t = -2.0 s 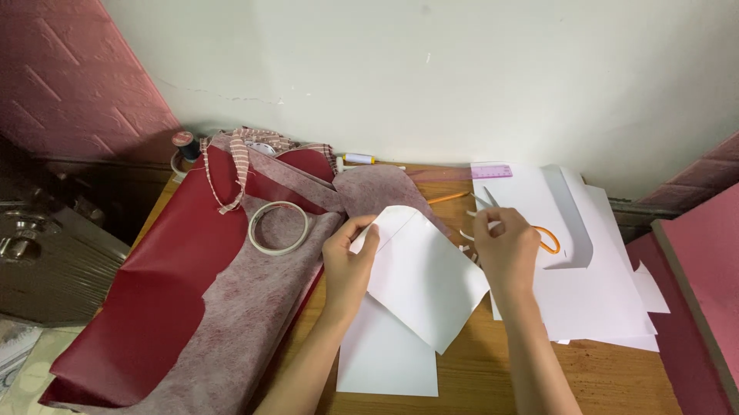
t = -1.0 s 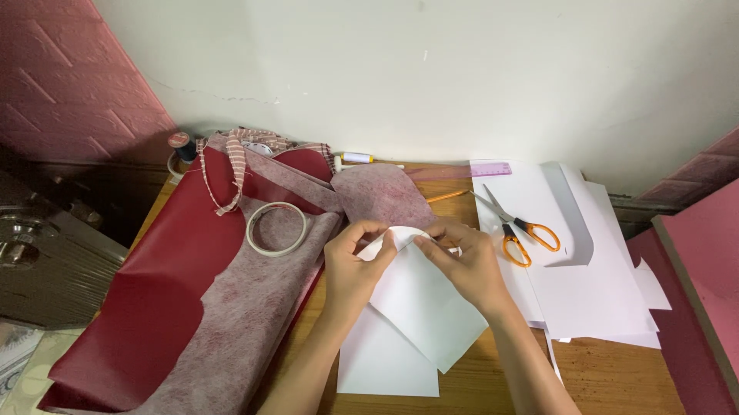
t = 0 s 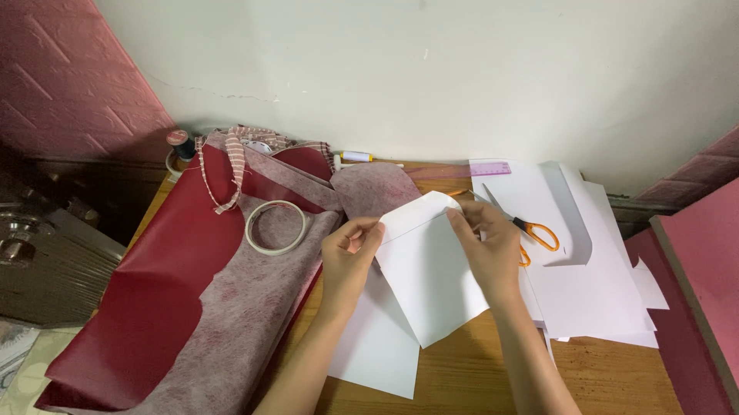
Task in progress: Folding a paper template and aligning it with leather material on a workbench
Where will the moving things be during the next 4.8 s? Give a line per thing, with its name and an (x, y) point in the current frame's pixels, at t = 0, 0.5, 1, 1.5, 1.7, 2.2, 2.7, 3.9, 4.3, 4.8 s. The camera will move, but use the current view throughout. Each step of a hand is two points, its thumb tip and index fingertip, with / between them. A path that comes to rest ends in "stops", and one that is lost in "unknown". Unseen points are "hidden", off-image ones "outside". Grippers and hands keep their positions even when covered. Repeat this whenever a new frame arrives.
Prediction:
white paper template with pencil line and taped edges: (433, 265) (435, 274) (421, 288) (401, 303) (402, 307) (395, 301) (397, 302) (396, 305) (399, 304) (395, 308)
left hand: (381, 225)/(388, 224) (390, 233)/(393, 232) (393, 230)/(384, 211) (396, 234)/(393, 234) (401, 238)/(393, 231) (397, 239)/(397, 238) (394, 236)/(398, 235) (397, 241)/(397, 240) (399, 240)/(401, 239) (394, 244)/(394, 243)
right hand: (452, 212)/(454, 211) (420, 232)/(425, 218) (434, 232)/(435, 223) (410, 247)/(403, 235) (413, 247)/(402, 237) (409, 246)/(395, 232) (409, 246)/(397, 230) (406, 250)/(394, 237) (410, 248)/(398, 237) (405, 250)/(391, 238)

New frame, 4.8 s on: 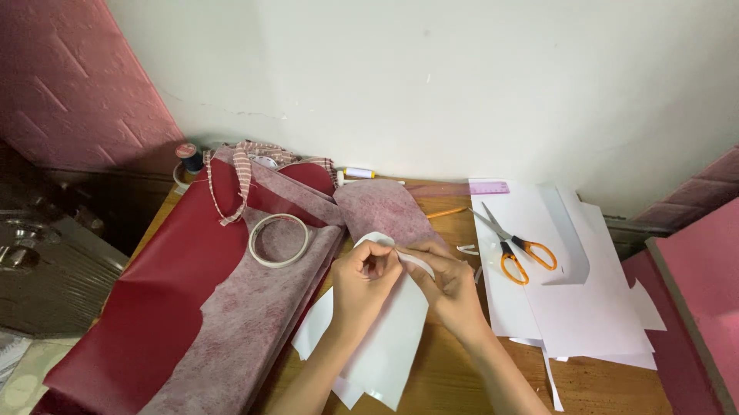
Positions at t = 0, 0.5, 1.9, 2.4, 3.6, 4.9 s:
left hand: (395, 258)/(395, 257) (399, 252)/(398, 249) (395, 255)/(390, 260) (397, 253)/(396, 251) (383, 251)/(380, 251) (365, 246)/(357, 225)
right hand: (406, 264)/(393, 251) (409, 260)/(399, 248) (412, 269)/(397, 254) (409, 260)/(398, 248) (414, 255)/(406, 241) (462, 232)/(465, 223)

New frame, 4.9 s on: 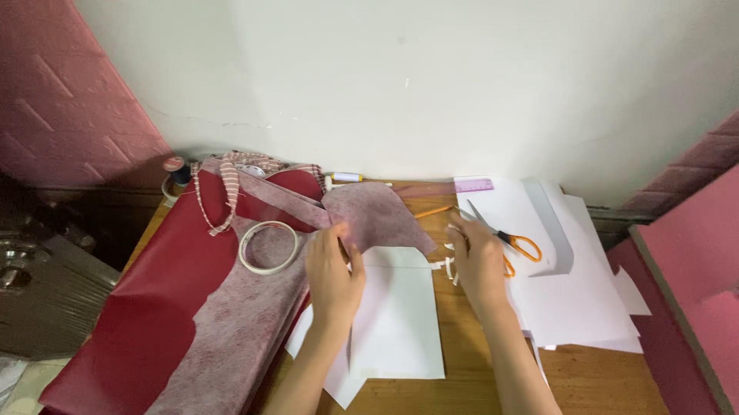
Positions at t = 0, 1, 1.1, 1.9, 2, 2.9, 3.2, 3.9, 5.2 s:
white paper template with pencil line and taped edges: (395, 314) (395, 327) (394, 327) (405, 296) (405, 298) (405, 317) (406, 322) (405, 315) (416, 309)
left hand: (353, 247)/(345, 227) (405, 253)/(393, 256) (397, 249)/(391, 255) (377, 244)/(382, 239) (379, 244)/(384, 243) (396, 258)/(399, 257) (400, 260)/(403, 263) (385, 255)/(386, 250) (397, 255)/(396, 252)
right hand: (448, 228)/(450, 220) (403, 256)/(400, 253) (399, 258)/(398, 252) (425, 240)/(429, 229) (424, 242)/(428, 231) (404, 255)/(407, 255) (413, 257)/(411, 258) (453, 230)/(451, 231) (447, 228)/(445, 228)

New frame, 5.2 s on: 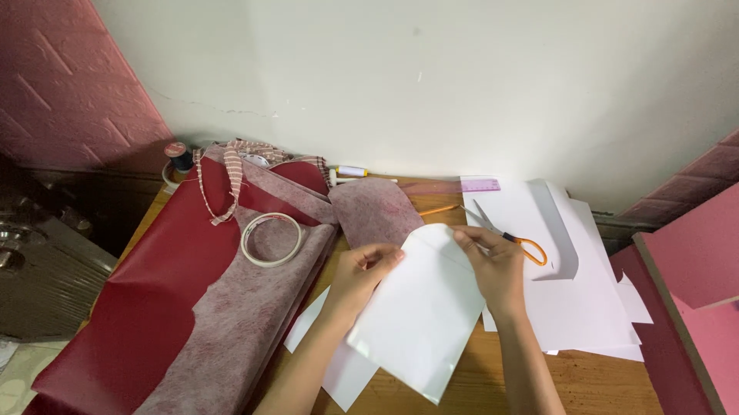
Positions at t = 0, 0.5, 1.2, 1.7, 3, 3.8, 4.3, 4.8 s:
white paper template with pencil line and taped edges: (420, 310) (419, 301) (416, 311) (416, 308) (416, 290) (439, 256) (436, 256) (441, 244)
left hand: (403, 255)/(402, 252) (404, 261)/(402, 252) (406, 265)/(410, 263) (406, 261)/(406, 257) (373, 239)/(372, 243) (402, 252)/(400, 242) (394, 249)/(392, 242) (408, 262)/(410, 257)
right hand: (455, 230)/(453, 229) (474, 232)/(471, 229) (418, 259)/(416, 264) (436, 255)/(435, 253) (443, 252)/(445, 261) (481, 222)/(474, 230) (482, 225)/(529, 206) (421, 257)/(420, 261)

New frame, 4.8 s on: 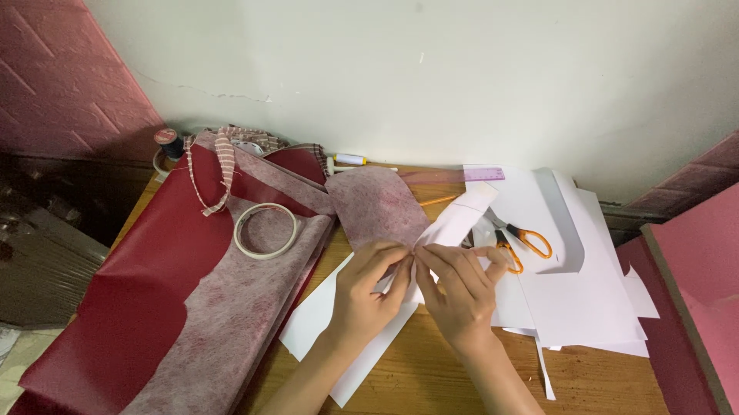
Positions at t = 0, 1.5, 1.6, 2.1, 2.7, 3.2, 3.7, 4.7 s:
white paper template with pencil line and taped edges: (442, 239) (437, 282) (438, 280) (412, 238) (424, 252) (433, 246) (426, 253) (454, 225)
left hand: (407, 257)/(409, 253) (411, 264)/(414, 260) (413, 261)/(414, 259) (364, 233)/(365, 212) (376, 239)/(381, 210) (406, 253)/(395, 224) (375, 241)/(373, 208) (387, 242)/(386, 231)
right hand: (421, 252)/(420, 256) (421, 256)/(416, 258) (424, 256)/(420, 258) (512, 230)/(505, 234) (452, 231)/(448, 241) (460, 225)/(454, 239) (457, 236)/(455, 251) (487, 225)/(535, 207)

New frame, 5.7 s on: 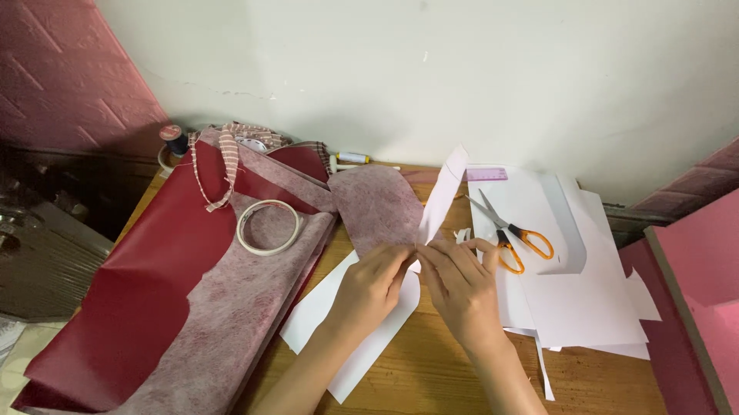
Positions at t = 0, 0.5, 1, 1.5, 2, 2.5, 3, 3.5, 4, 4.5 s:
white paper template with pencil line and taped edges: (440, 210) (434, 209) (444, 216) (419, 195) (462, 220) (465, 222) (456, 224) (466, 222) (453, 273) (432, 296)
left hand: (404, 261)/(413, 253) (395, 268)/(418, 256) (382, 238)/(387, 220) (361, 225)/(358, 197) (399, 246)/(395, 237) (410, 252)/(404, 248) (406, 250)/(403, 232) (413, 266)/(415, 238) (402, 245)/(400, 232) (413, 257)/(401, 255)
right hand: (422, 254)/(419, 248) (433, 253)/(422, 253) (481, 239)/(476, 250) (486, 226)/(485, 226) (517, 228)/(507, 223) (440, 246)/(438, 232) (466, 240)/(454, 227) (426, 247)/(427, 230) (444, 243)/(450, 234) (433, 245)/(433, 230)

